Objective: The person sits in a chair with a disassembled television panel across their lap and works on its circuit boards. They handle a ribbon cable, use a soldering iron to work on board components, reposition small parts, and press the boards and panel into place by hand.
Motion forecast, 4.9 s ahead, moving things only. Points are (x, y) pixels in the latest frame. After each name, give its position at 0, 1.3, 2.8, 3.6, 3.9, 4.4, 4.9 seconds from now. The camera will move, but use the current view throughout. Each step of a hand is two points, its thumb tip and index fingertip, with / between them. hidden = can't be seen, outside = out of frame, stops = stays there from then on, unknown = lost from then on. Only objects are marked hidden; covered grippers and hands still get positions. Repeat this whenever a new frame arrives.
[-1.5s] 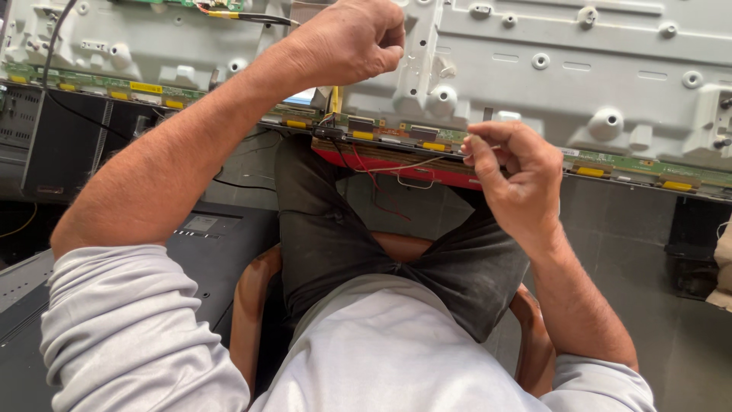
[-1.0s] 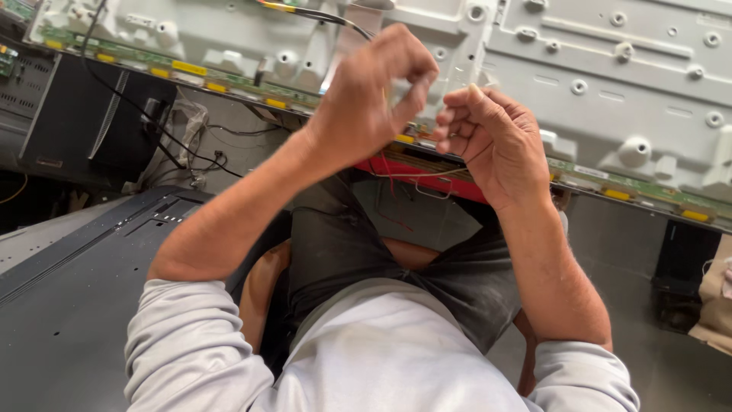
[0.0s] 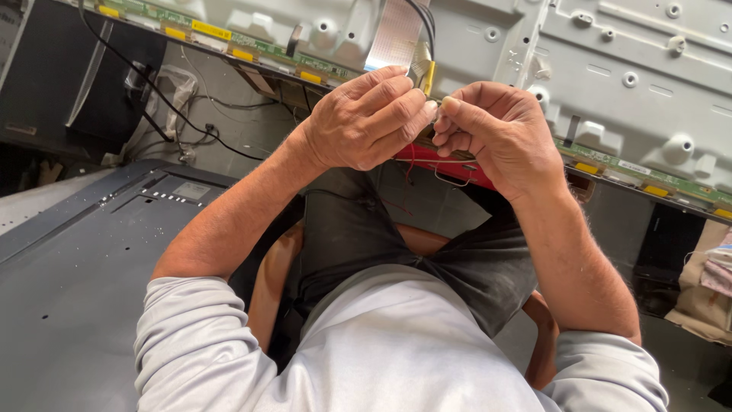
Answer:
white flat ribbon cable: (395, 35) outside outside outside outside stops
small piece of clear tape: (439, 105) outside outside outside outside outside outside
left hand: (420, 124)/(428, 102) outside outside outside outside outside outside
right hand: (459, 102)/(450, 107) outside outside outside outside outside outside

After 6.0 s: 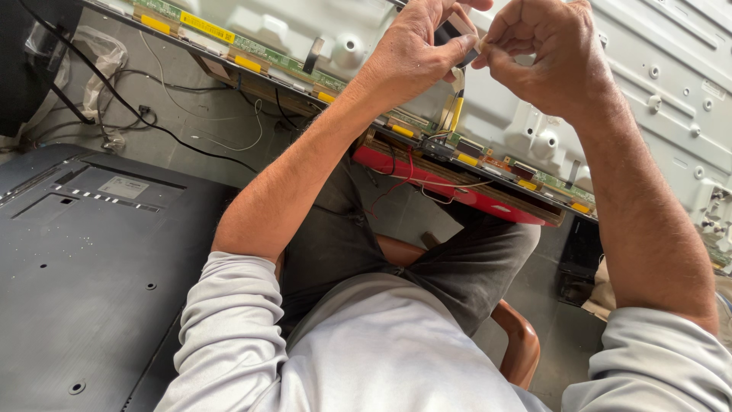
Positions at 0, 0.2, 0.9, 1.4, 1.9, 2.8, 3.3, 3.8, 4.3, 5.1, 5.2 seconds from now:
white flat ribbon cable: (459, 25) (458, 29) (456, 38) (455, 39) (455, 38) (456, 39) (456, 40) (454, 45) (450, 46) stops
left hand: (476, 34)/(485, 6) (480, 44)/(472, 35) (464, 62)/(461, 50) (461, 64)/(458, 50) (468, 60)/(460, 51) (467, 60)/(473, 34) (464, 62)/(462, 50) (467, 66)/(469, 42) (464, 63)/(479, 7) (455, 63)/(453, 41) (456, 63)/(454, 40)
right hand: (494, 45)/(496, 46) (488, 50)/(492, 50) (483, 48)/(487, 50) (496, 42)/(495, 54) (488, 59)/(495, 60) (484, 57)/(497, 57) (486, 52)/(488, 54) (480, 48)/(479, 53) (480, 49)/(480, 45) (471, 60)/(468, 59) (469, 61)/(471, 63)

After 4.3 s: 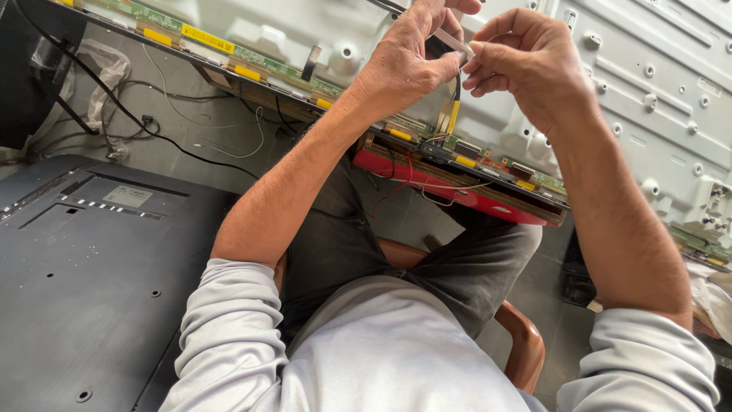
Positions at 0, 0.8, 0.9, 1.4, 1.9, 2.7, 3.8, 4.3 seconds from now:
white flat ribbon cable: (450, 41) (446, 38) (446, 38) (439, 57) (431, 70) (438, 61) (438, 75) (435, 80)
left hand: (463, 57)/(478, 2) (455, 58)/(452, 36) (456, 58)/(453, 35) (418, 77)/(425, 68) (399, 107)/(413, 94) (437, 82)/(421, 66) (409, 74)/(412, 50) (395, 67)/(396, 58)
right hand: (479, 43)/(479, 39) (470, 54)/(468, 52) (469, 54)/(471, 56) (462, 88)/(469, 86) (450, 77)/(446, 67) (432, 78)/(414, 36) (459, 86)/(463, 100) (455, 91)/(465, 100)

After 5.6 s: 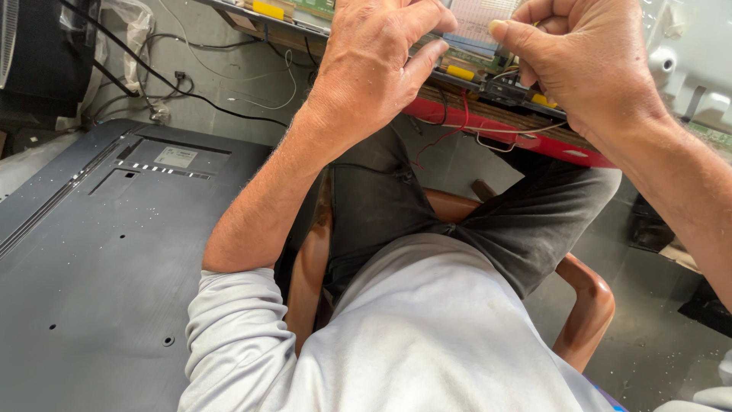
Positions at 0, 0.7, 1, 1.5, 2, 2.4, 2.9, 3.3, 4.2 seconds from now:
white flat ribbon cable: (476, 21) (474, 22) (475, 21) (480, 14) outside outside outside stops
left hand: (439, 50)/(444, 30) (440, 51)/(448, 32) (441, 52)/(447, 33) (441, 35)/(447, 19) outside (463, 12)/outside (465, 38)/(469, 12) (467, 35)/(468, 17) (470, 12)/outside
right hand: (496, 25)/(510, 31) (491, 29)/(507, 36) (493, 31)/(505, 37) (496, 30)/(510, 36) outside (555, 3)/outside (563, 20)/(544, 5) (557, 32)/(540, 13) (534, 22)/outside

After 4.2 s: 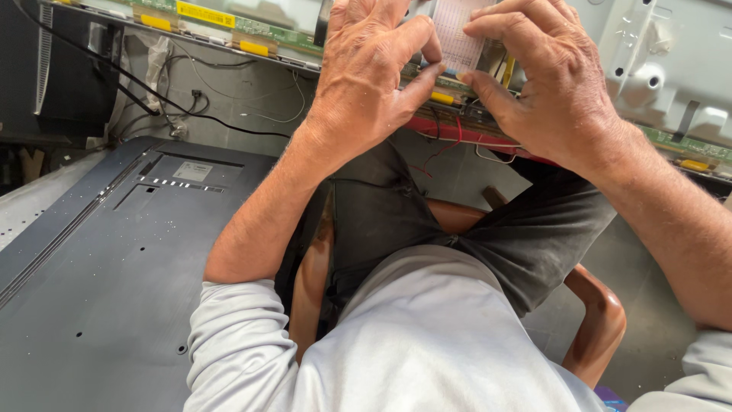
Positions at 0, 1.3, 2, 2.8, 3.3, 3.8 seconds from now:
white flat ribbon cable: (457, 34) outside stops
black power cord with plug: (174, 105) (243, 183) (114, 182) hidden hidden (107, 112)
right hand: (477, 73)/(481, 39) (401, 222)/(396, 204) (177, 125)/(118, 97) outside outside outside

